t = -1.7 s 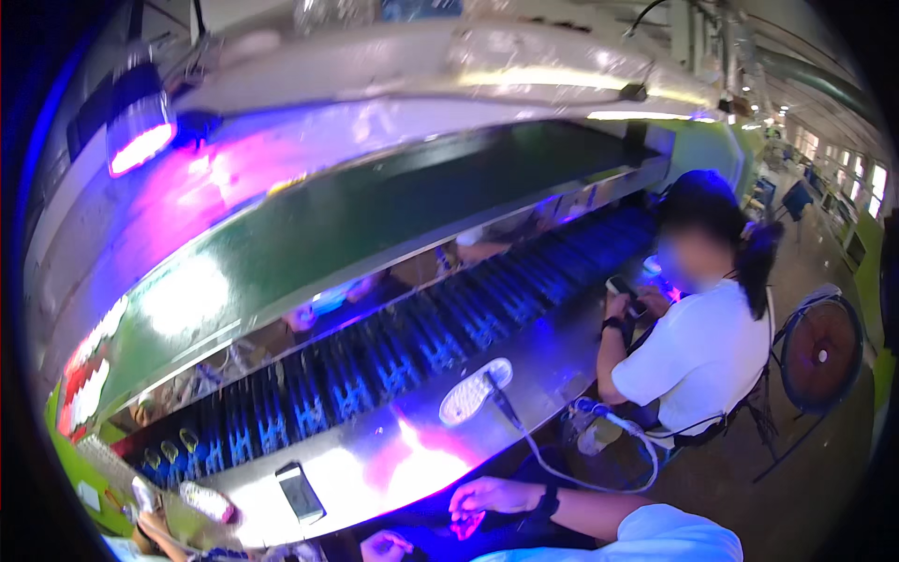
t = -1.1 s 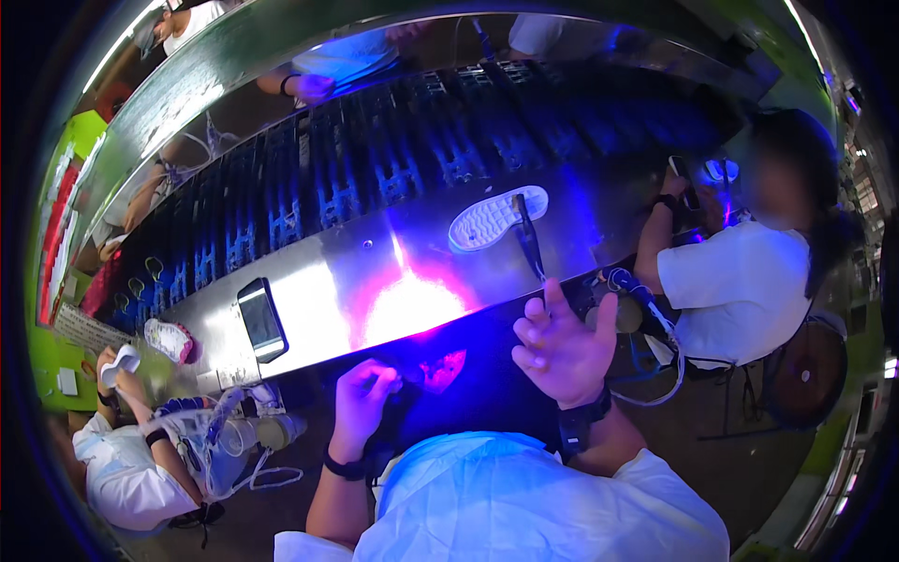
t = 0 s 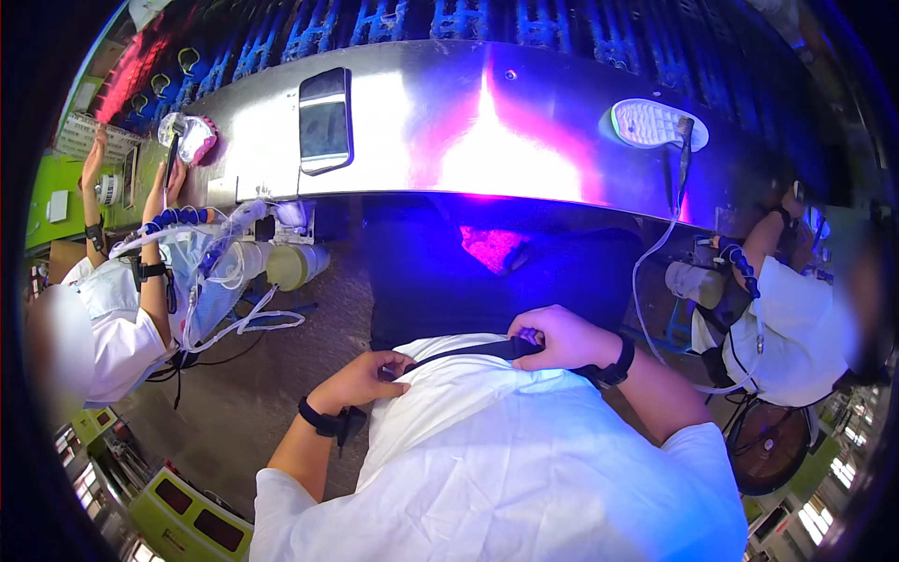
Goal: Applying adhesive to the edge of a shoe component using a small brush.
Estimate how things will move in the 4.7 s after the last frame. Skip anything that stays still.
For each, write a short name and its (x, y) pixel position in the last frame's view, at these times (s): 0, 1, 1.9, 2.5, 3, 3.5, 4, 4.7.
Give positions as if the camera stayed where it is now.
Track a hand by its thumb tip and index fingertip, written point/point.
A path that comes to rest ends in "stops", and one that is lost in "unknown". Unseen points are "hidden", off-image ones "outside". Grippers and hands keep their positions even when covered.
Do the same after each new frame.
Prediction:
left hand: (407, 391)/(413, 367) (395, 380)/(402, 382) (495, 356)/(500, 344) (557, 365)/(557, 361) (496, 312)/(499, 305) (530, 343)/(534, 351) (538, 350)/(542, 357) (403, 330)/(406, 332)
right hand: (519, 368)/(512, 339) (492, 364)/(490, 345) (524, 361)/(515, 340) (583, 380)/(573, 359) (608, 376)/(596, 359) (584, 363)/(573, 348) (551, 374)/(536, 361) (460, 340)/(458, 349)

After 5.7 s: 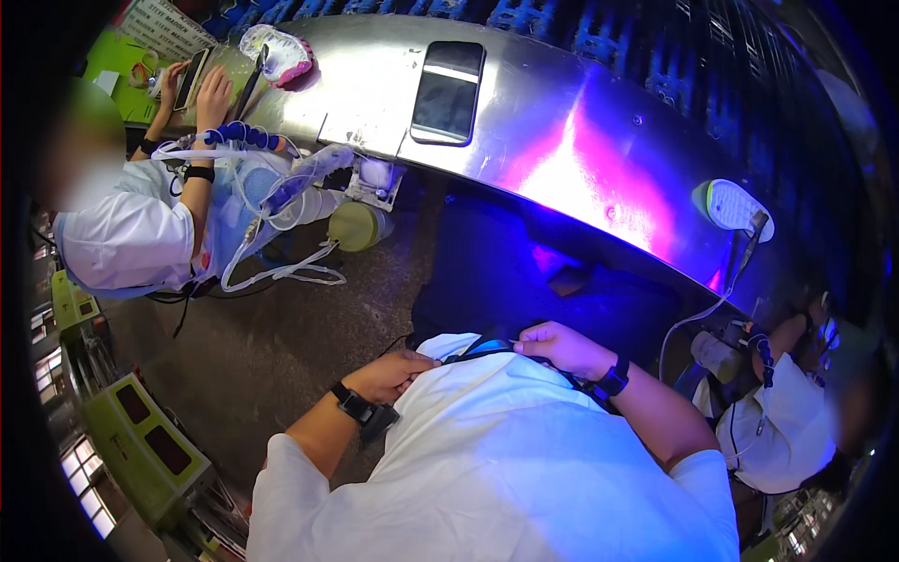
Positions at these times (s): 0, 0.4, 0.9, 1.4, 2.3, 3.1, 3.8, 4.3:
left hand: (436, 365)/(438, 375) (435, 363)/(428, 373) (422, 364)/(412, 378) (407, 384)/(398, 397) (441, 376)/(434, 390) (589, 261)/(589, 262) (776, 238)/(776, 236) (795, 245)/(800, 240)
right hand: (513, 346)/(530, 363) (523, 350)/(537, 366) (520, 354)/(531, 369) (517, 366)/(529, 381) (563, 338)/(563, 356) (636, 428)/(635, 428) (696, 427)/(692, 424) (725, 420)/(720, 416)

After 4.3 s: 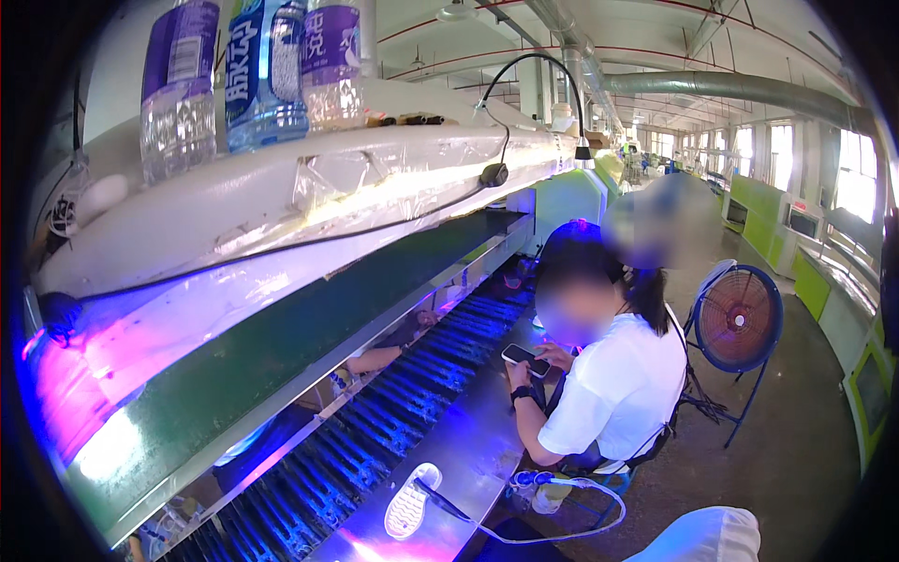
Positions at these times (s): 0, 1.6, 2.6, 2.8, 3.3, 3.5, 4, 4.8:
right hand: (586, 554)/(586, 552) outside outside outside outside outside outside outside

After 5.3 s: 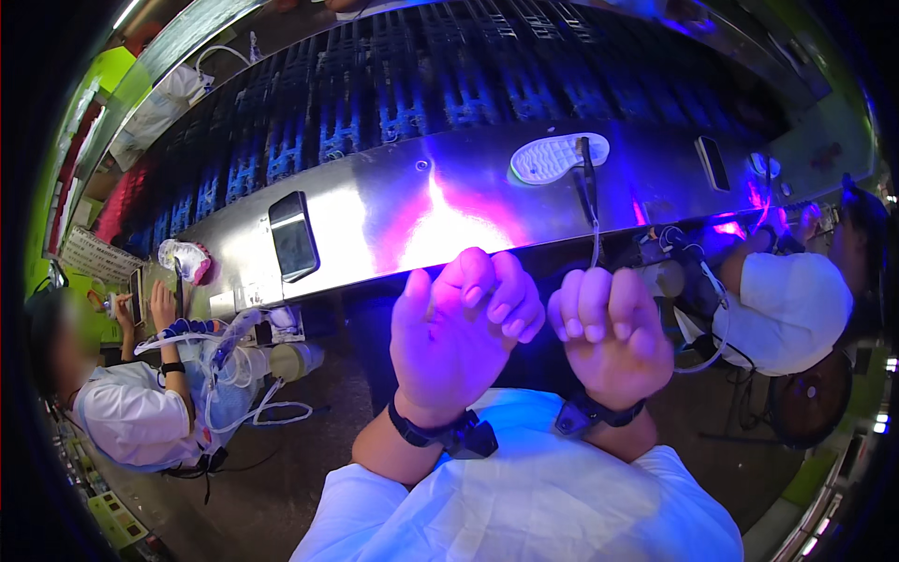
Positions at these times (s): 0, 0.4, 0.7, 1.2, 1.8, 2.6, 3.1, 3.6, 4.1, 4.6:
left hand: (404, 265)/(463, 303) (504, 296)/(513, 314) (561, 336)/(549, 313) (566, 340)/(571, 315) (563, 328)/(559, 300) (575, 353)/(553, 317) (548, 308)/(528, 262) (482, 204)/(438, 157) (525, 190)/(482, 136) (501, 189)/(491, 151)
right hand: (617, 338)/(608, 326) (660, 305)/(637, 310) (641, 328)/(634, 309) (605, 335)/(615, 312) (627, 340)/(628, 308) (603, 353)/(621, 311) (594, 312)/(593, 280) (433, 215)/(440, 153) (459, 194)/(459, 145) (472, 171)/(453, 163)

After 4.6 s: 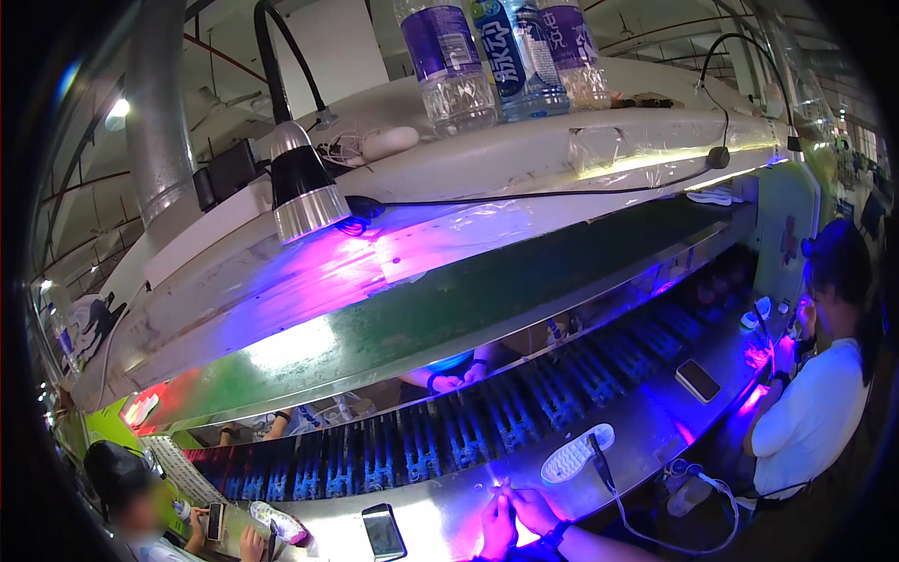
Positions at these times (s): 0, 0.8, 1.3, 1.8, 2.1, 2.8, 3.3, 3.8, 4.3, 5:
left hand: (508, 507)/(504, 489) (498, 509)/(500, 494) (491, 502)/(501, 490) (493, 499)/(500, 487) (502, 500)/(501, 487) stops
right hand: (501, 495)/(491, 491) (497, 505)/(488, 501) (495, 505)/(487, 498) (496, 503)/(488, 496) (502, 491)/(488, 491) (511, 482)/(492, 486) stops

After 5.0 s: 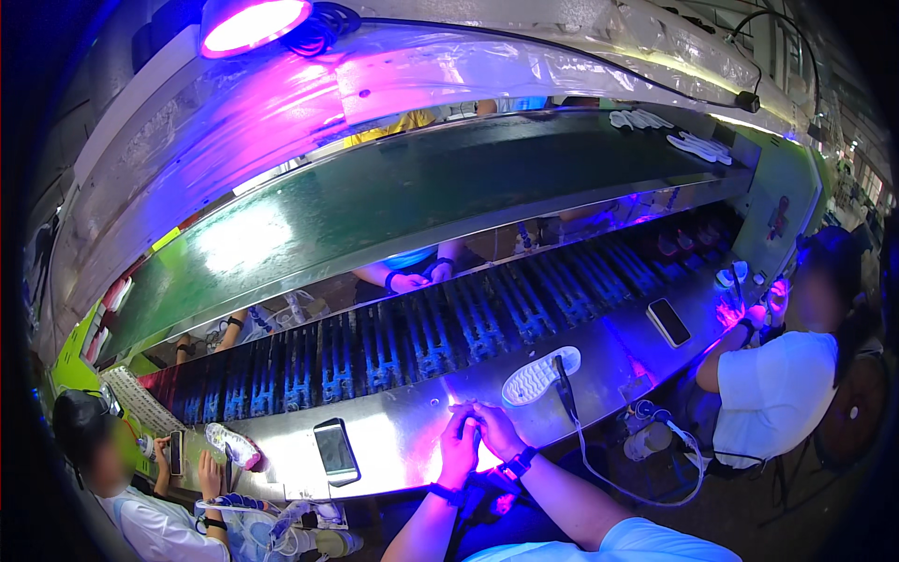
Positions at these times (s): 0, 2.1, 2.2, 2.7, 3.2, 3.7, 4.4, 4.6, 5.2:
left hand: (472, 419)/(473, 405) (474, 419)/(482, 411) (482, 422)/(486, 411) (489, 424)/(490, 407) (487, 423)/(487, 408) (491, 427)/(489, 410) (492, 425)/(492, 411) (491, 427)/(492, 416) (489, 426)/(480, 414)
right hand: (478, 405)/(457, 406) (467, 409)/(457, 408) (464, 412)/(456, 406) (463, 415)/(453, 410) (462, 415)/(452, 417) (462, 417)/(456, 410) (463, 413)/(453, 410) stops

